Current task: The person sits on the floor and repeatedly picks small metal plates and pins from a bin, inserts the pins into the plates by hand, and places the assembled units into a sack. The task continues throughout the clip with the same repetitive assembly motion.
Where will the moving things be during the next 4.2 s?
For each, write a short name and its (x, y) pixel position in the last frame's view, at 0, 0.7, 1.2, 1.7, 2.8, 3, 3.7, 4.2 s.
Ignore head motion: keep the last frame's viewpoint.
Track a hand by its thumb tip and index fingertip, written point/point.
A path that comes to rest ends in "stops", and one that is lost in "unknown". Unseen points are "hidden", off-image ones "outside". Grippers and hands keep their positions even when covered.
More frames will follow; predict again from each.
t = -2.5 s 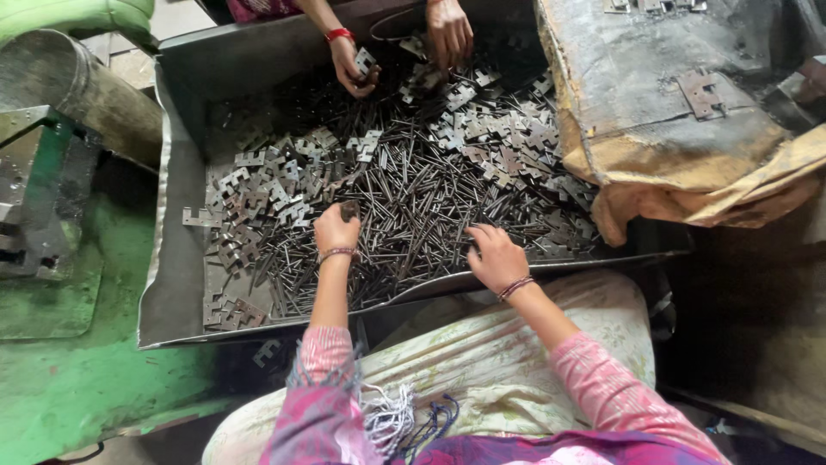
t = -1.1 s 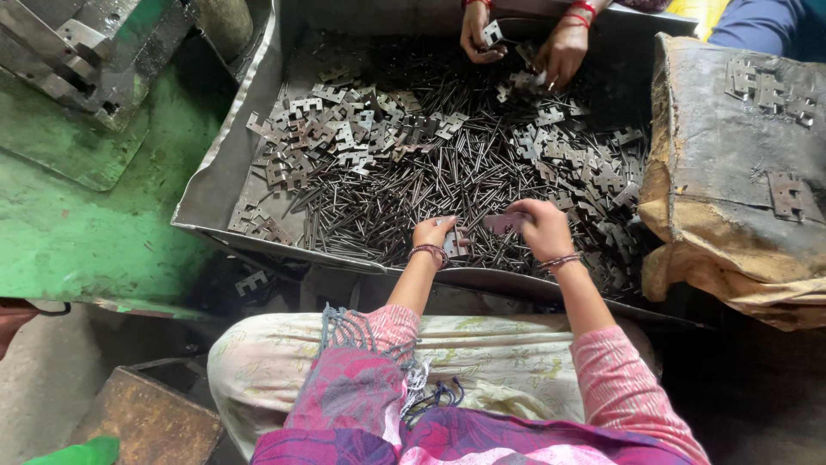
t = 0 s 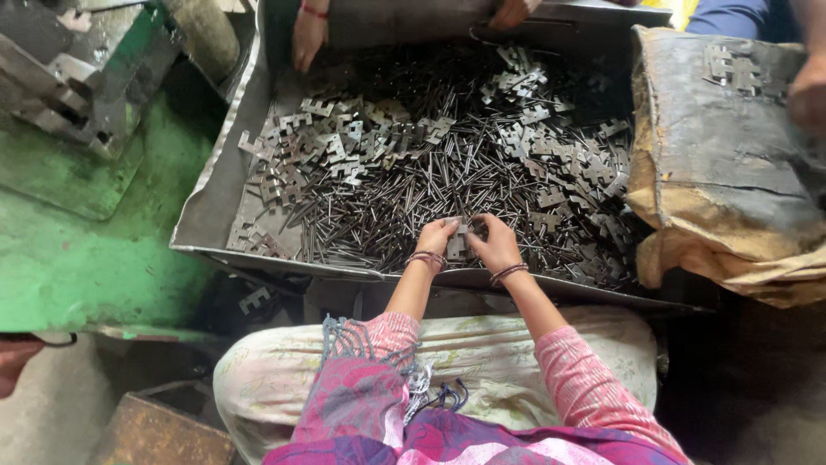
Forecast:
notched metal hinge plate: (456, 242) (516, 228) hidden hidden hidden hidden hidden hidden
left hand: (456, 219)/(464, 220) (511, 212)/(516, 211) (611, 189)/(605, 183) (320, 204)/(317, 199) (468, 228)/(466, 232) (466, 223)/(466, 227) (476, 231)/(476, 230) (448, 206)/(443, 200)
right hand: (471, 234)/(477, 221) (520, 247)/(533, 216) (778, 183)/(783, 163) (655, 204)/(648, 179) (527, 245)/(533, 223) (527, 242)/(529, 224) (554, 235)/(555, 218) (554, 231)/(551, 219)

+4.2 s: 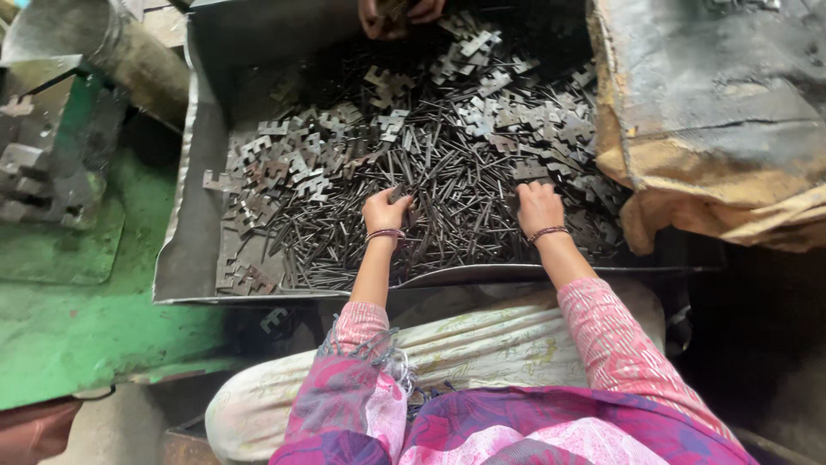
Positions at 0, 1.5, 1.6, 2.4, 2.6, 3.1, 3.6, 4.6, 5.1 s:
notched metal hinge plate: (395, 196) (421, 223) (421, 224) (432, 225) (438, 226) (439, 224) (433, 215) hidden hidden
notched metal hinge plate: hidden hidden hidden hidden (511, 210) (421, 219) (414, 222) hidden hidden
left hand: (410, 199)/(405, 193) (416, 220)/(419, 213) (416, 221)/(419, 213) (418, 220)/(421, 212) (416, 215)/(422, 210) (403, 208)/(425, 210) (415, 212)/(421, 206) (417, 207)/(432, 203) (379, 194)/(384, 189)
right hand: (525, 203)/(521, 190) (425, 230)/(429, 223) (425, 231)/(428, 223) (526, 221)/(513, 205) (528, 206)/(518, 189) (442, 214)/(433, 202) (428, 225)/(425, 207) (438, 225)/(437, 207) (654, 52)/(655, 54)

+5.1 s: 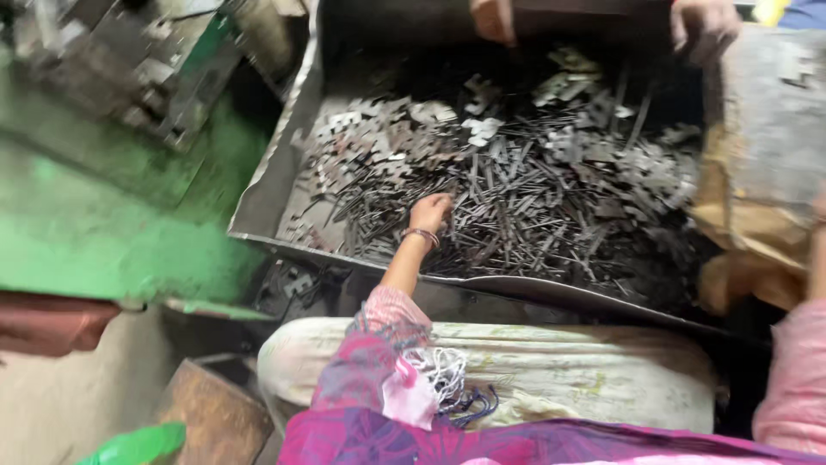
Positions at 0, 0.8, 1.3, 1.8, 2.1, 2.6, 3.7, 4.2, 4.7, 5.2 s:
shiny notched hinge plate: hidden hidden (389, 189) (464, 226) (470, 230) (481, 234) (477, 238) (480, 232) (481, 234) (488, 231)
dark notched hinge plate: hidden hidden hidden hidden hidden hidden hidden hidden (578, 206) (565, 225)
left hand: (446, 200)/(450, 197) (381, 199)/(378, 182) (388, 199)/(387, 192) (455, 208)/(457, 205) (469, 228)/(462, 214) (478, 230)/(479, 222) (473, 233)/(476, 225) (475, 227)/(479, 219) (477, 228)/(481, 219) (483, 222)/(488, 215)
right hand: (759, 127)/(759, 130) (531, 260)/(534, 243) (526, 256)/(527, 246) (501, 225)/(508, 223) (503, 228)/(509, 226) (498, 222)/(499, 218) (597, 226)/(597, 214) (593, 229)/(593, 197) (579, 221)/(589, 201) (567, 232)/(570, 223)

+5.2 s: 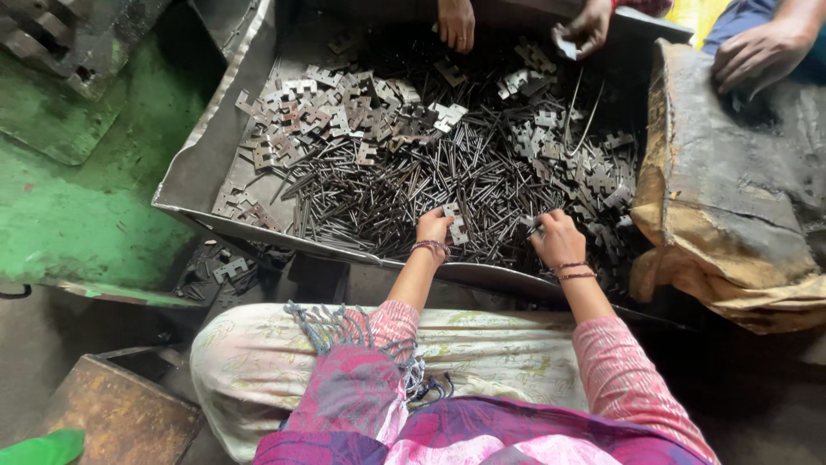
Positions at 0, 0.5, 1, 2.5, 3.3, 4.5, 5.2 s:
shiny notched hinge plate: (456, 223) (456, 223) (458, 239) (476, 212) (489, 220) (498, 243) (772, 208)
dark notched hinge plate: (533, 225) (473, 223) (464, 232) (488, 216) (497, 233) (509, 252) hidden
left hand: (452, 215)/(457, 207) (452, 210)/(459, 207) (445, 207)/(458, 211) (475, 223)/(479, 207) (491, 217)/(493, 208) (490, 222)/(493, 225) (411, 201)/(414, 196)
right hand: (535, 232)/(539, 223) (482, 221)/(475, 211) (461, 227)/(456, 220) (493, 230)/(499, 213) (498, 247)/(514, 220) (508, 262)/(511, 231) (745, 165)/(752, 154)

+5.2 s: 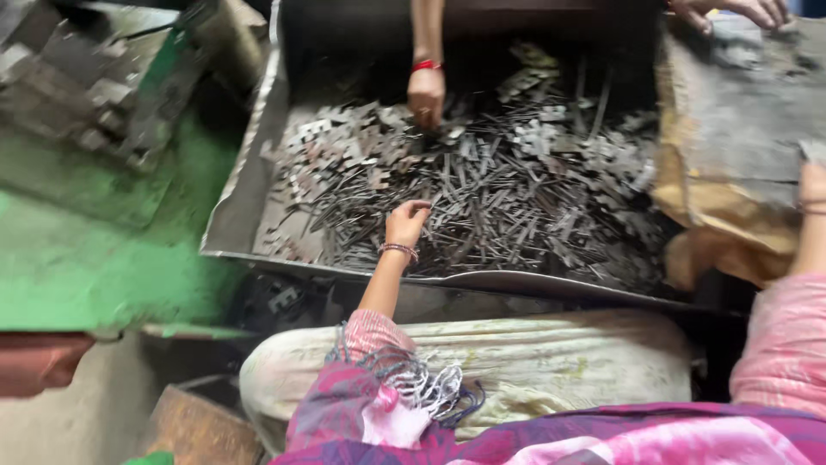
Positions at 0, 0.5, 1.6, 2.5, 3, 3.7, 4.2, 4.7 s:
notched metal hinge plate: hidden hidden (379, 181) (410, 201) (429, 212) (444, 242) stops
left hand: (423, 211)/(426, 206) (299, 209)/(301, 204) (372, 189)/(371, 179) (411, 195)/(415, 191) (436, 213)/(431, 194) (448, 229)/(443, 218) (446, 228)/(439, 214) (442, 222)/(442, 218)
right hand: (769, 110)/(775, 98) (620, 162)/(624, 141) (520, 232)/(529, 219) (521, 230)/(531, 219) (581, 216)/(584, 211) (581, 225)/(586, 213) (496, 217)/(493, 208) (495, 232)/(492, 216)

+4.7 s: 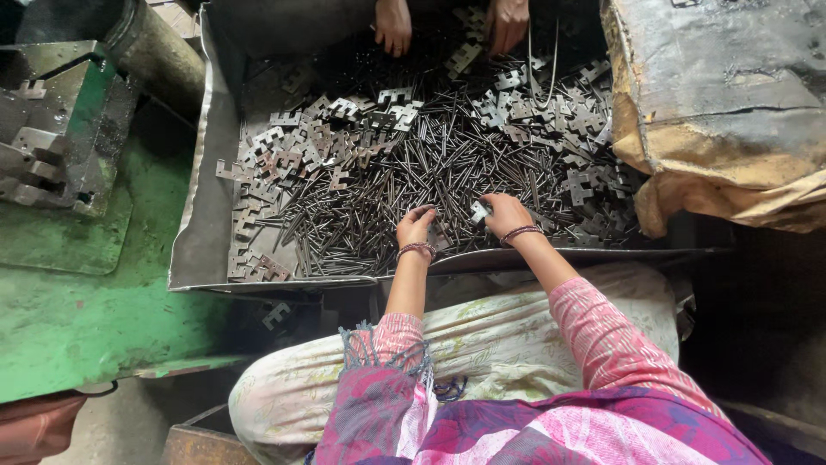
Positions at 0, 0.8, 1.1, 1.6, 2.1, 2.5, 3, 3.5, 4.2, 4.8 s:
notched metal hinge plate: (435, 232) (450, 232) (452, 231) (455, 230) (448, 206) (518, 159) hidden hidden (738, 88) (738, 88)
notched metal hinge plate: (480, 211) hidden hidden (460, 225) (457, 211) (526, 172) hidden hidden (757, 85) (757, 85)
notched metal hinge plate: hidden hidden hidden hidden hidden hidden hidden hidden (329, 170) (333, 190)
left hand: (432, 212)/(432, 207) (434, 205)/(441, 204) (419, 204)/(437, 207) (443, 212)/(448, 202) (454, 207)/(451, 194) (526, 161)/(523, 145) (543, 142)/(537, 130) (312, 196)/(314, 188) (345, 185)/(342, 178) (337, 201)/(342, 190)
right hand: (488, 215)/(483, 198) (462, 218)/(456, 218) (440, 244)/(441, 243) (461, 218)/(449, 204) (454, 233)/(468, 198) (525, 187)/(541, 157) unknown

